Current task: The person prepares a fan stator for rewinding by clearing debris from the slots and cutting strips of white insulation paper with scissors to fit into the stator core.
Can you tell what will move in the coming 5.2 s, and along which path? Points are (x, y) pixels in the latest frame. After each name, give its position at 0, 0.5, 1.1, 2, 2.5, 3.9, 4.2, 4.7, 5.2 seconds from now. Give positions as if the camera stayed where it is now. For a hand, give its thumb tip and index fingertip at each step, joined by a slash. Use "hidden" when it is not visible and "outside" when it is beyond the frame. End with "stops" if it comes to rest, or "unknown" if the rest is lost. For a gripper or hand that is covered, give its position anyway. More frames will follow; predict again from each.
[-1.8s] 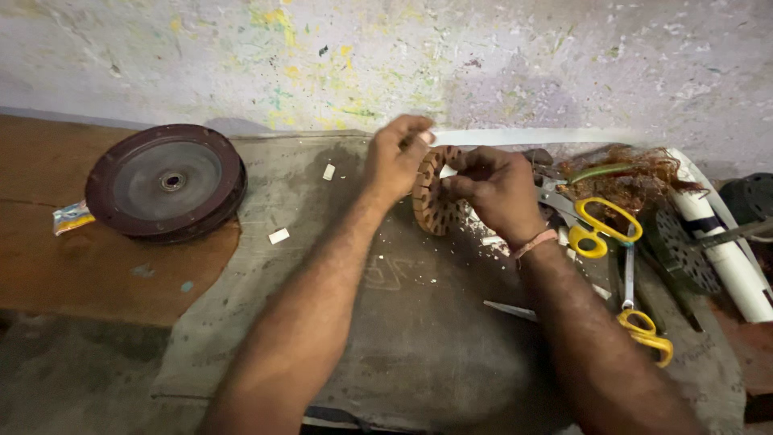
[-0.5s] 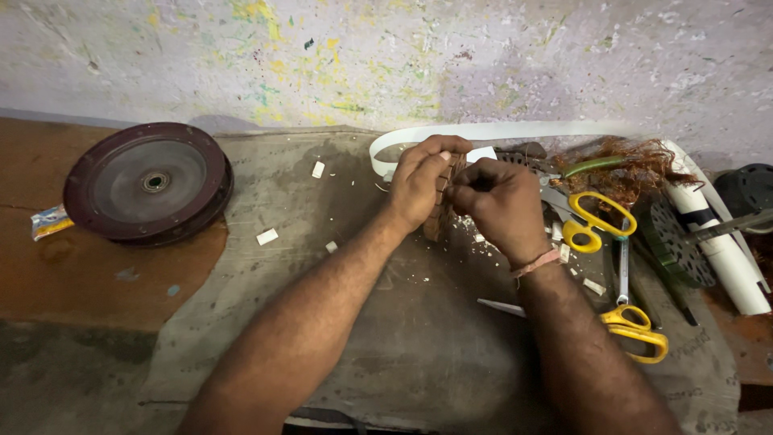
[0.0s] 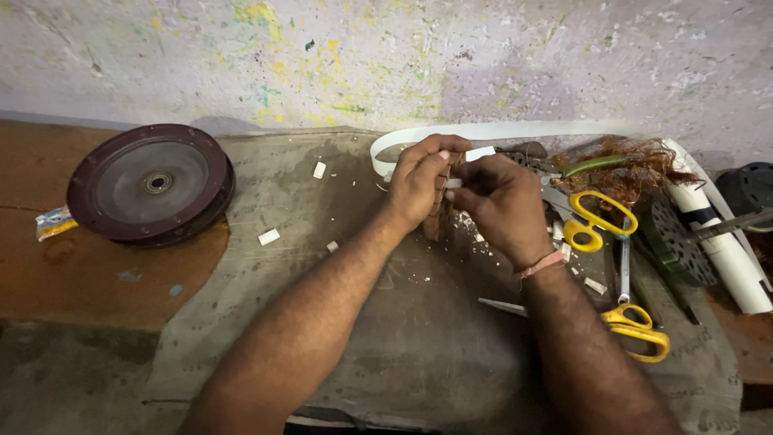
small folded paper slot liner: (453, 184) (449, 180) (446, 180) (457, 179) (463, 178) (457, 168) (456, 169) (453, 167) (438, 158)
left hand: (441, 156)/(466, 149) (432, 152)/(457, 145) (431, 153)/(457, 145) (442, 147)/(428, 102) (468, 164)/(451, 165) (455, 154)/(440, 159) (455, 154)/(446, 161) (452, 155)/(443, 165) (431, 143)/(423, 155)
right hand: (450, 194)/(457, 179) (458, 191)/(475, 179) (451, 191)/(458, 183) (474, 180)/(474, 138) (475, 178)/(471, 142) (462, 171)/(464, 131) (461, 170)/(466, 135) (456, 179)/(466, 134) (450, 182)/(448, 163)

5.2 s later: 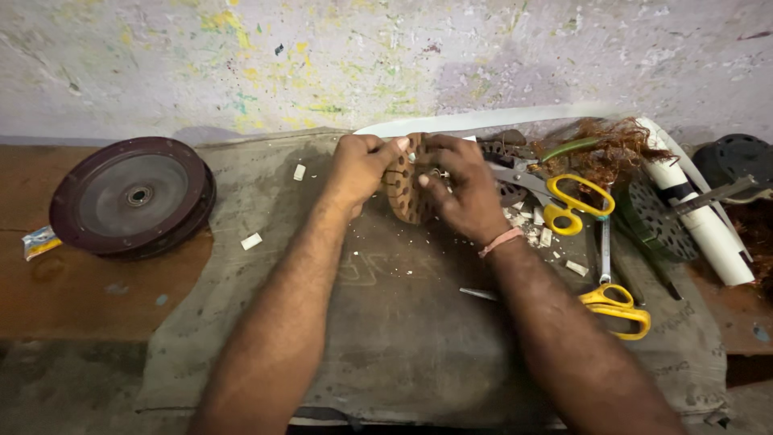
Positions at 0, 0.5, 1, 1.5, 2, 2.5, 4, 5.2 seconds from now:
long white insulation paper strip: (471, 120) (471, 120) (471, 119) (468, 119) (446, 116) (451, 125) (477, 131) (505, 108)
yellow-handled scissors: (546, 192) (546, 192) (546, 192) (546, 192) (546, 192) (546, 192) (555, 193) (509, 242)
left hand: (404, 143)/(400, 155) (397, 144)/(402, 154) (372, 122)/(377, 145) (376, 121)/(380, 140) (390, 123)/(385, 124) (440, 152)/(405, 133) (416, 132)/(413, 112) (471, 119)/(468, 102)
right hand: (425, 180)/(421, 161) (427, 184)/(419, 154) (496, 133)/(508, 112) (469, 162)/(458, 131) (469, 130)/(478, 110) (483, 128)/(497, 126) (565, 227)/(563, 188) (510, 288)/(500, 234)

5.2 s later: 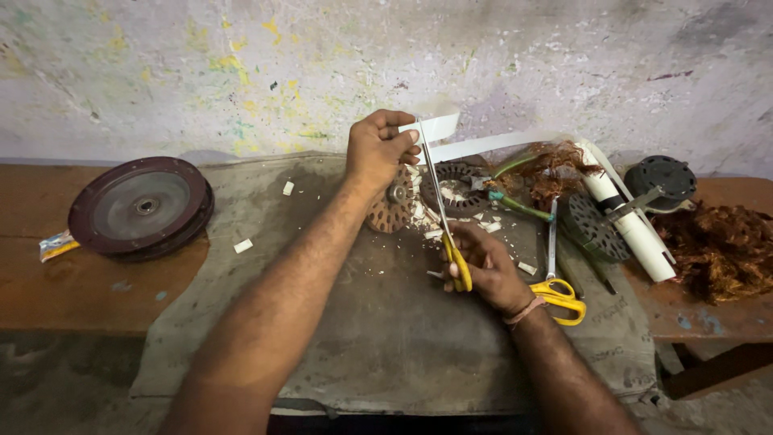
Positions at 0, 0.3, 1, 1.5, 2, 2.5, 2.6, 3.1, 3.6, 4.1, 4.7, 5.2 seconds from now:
long white insulation paper strip: (443, 127) (447, 128) (447, 127) (442, 128) (443, 125) (457, 124) (463, 129) (429, 159) (430, 124) (437, 115) (448, 121) (451, 124)
yellow-handled scissors: (446, 230) (446, 230) (449, 231) (448, 230) (449, 232) (450, 232) (452, 234) (507, 210) (477, 223) (464, 231) (458, 230) (456, 231)
left hand: (415, 134)/(413, 122) (415, 135)/(413, 123) (417, 136)/(415, 123) (416, 135)/(416, 122) (417, 135)/(411, 134) (416, 135)/(410, 131) (418, 134)/(411, 130) (425, 231)/(425, 227) (393, 131)/(390, 124) (420, 122)/(422, 111) (423, 131)/(419, 119) (422, 133)/(420, 121)
right hand: (449, 268)/(443, 227) (450, 269)/(443, 227) (449, 270)/(442, 227) (450, 269)/(443, 229) (453, 273)/(443, 229) (455, 273)/(444, 232) (457, 273)/(446, 233) (501, 231)/(494, 205) (485, 259)/(466, 221) (476, 267)/(455, 226) (462, 268)/(453, 225) (458, 270)/(450, 227)

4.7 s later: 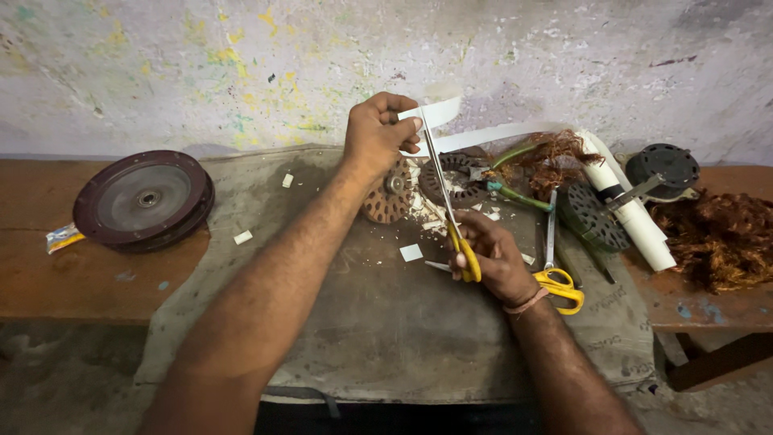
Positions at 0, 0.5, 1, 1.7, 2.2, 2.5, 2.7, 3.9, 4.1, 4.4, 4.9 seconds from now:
long white insulation paper strip: (443, 111) (446, 114) (443, 115) (446, 112) (436, 111) (451, 110) (447, 110) (403, 82) (423, 107) (447, 112) (440, 112)
left hand: (418, 122)/(415, 110) (417, 124)/(415, 112) (418, 124)/(416, 111) (420, 123)/(418, 111) (420, 124)/(416, 113) (412, 120)/(406, 118) (411, 121)/(404, 119) (392, 93)/(388, 75) (413, 114)/(413, 101) (417, 121)/(416, 110) (417, 120)/(417, 108)

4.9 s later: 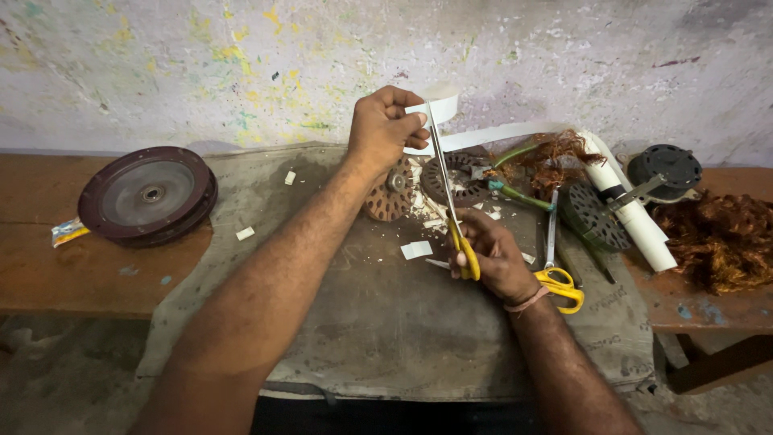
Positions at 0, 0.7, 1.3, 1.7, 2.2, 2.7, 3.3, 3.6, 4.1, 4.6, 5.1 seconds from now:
long white insulation paper strip: (444, 109) (444, 107) (447, 106) (441, 104) (460, 104) (427, 146) (408, 82) (448, 96) (451, 108) (447, 110) (435, 110)
yellow-handled scissors: (453, 217) (453, 217) (455, 218) (456, 217) (452, 219) (483, 202) (457, 216) stops
left hand: (421, 116)/(421, 104) (421, 116)/(420, 104) (419, 116)/(420, 105) (419, 114)/(420, 104) (419, 113)/(412, 110) (418, 212)/(431, 205) (390, 92)/(378, 70) (407, 107)/(409, 93) (419, 117)/(418, 106) stops
right hand: (456, 258)/(448, 215) (457, 259)/(450, 215) (459, 260)/(450, 216) (459, 260)/(452, 215) (459, 262)/(449, 220) (484, 236)/(477, 201) (473, 257)/(453, 217) (471, 258)/(450, 217) (458, 258)/(450, 215) stops

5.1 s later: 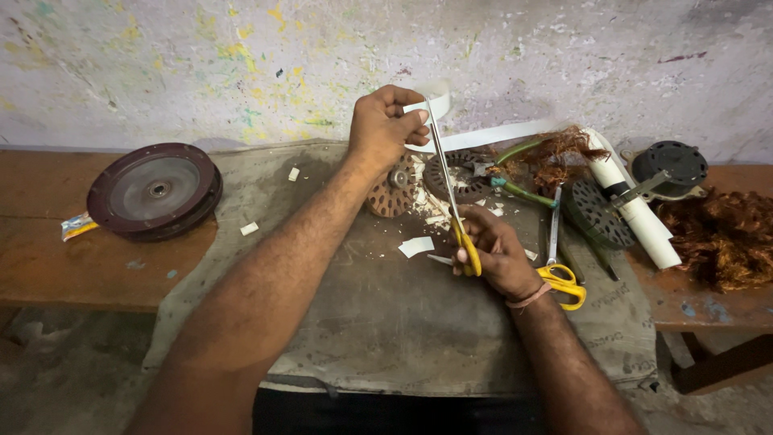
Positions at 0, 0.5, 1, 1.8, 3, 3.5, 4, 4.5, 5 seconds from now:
long white insulation paper strip: (440, 106) (460, 104) (450, 93) (413, 135) (411, 78) (419, 73) (463, 98) (459, 101) (457, 102)
left hand: (424, 113)/(422, 103) (417, 111)/(412, 108) (411, 104)/(407, 102) (392, 102)/(378, 110) (414, 89)/(412, 63) (407, 88)/(408, 72) (422, 101)/(426, 93) (427, 106)/(430, 97) (427, 109)/(429, 98)
right hand: (458, 253)/(453, 212) (457, 257)/(450, 215) (473, 249)/(463, 211) (470, 249)/(468, 231) (474, 252)/(452, 216) (470, 253)/(452, 215) (471, 250)/(457, 207) (459, 249)/(453, 208) (459, 249)/(453, 208)

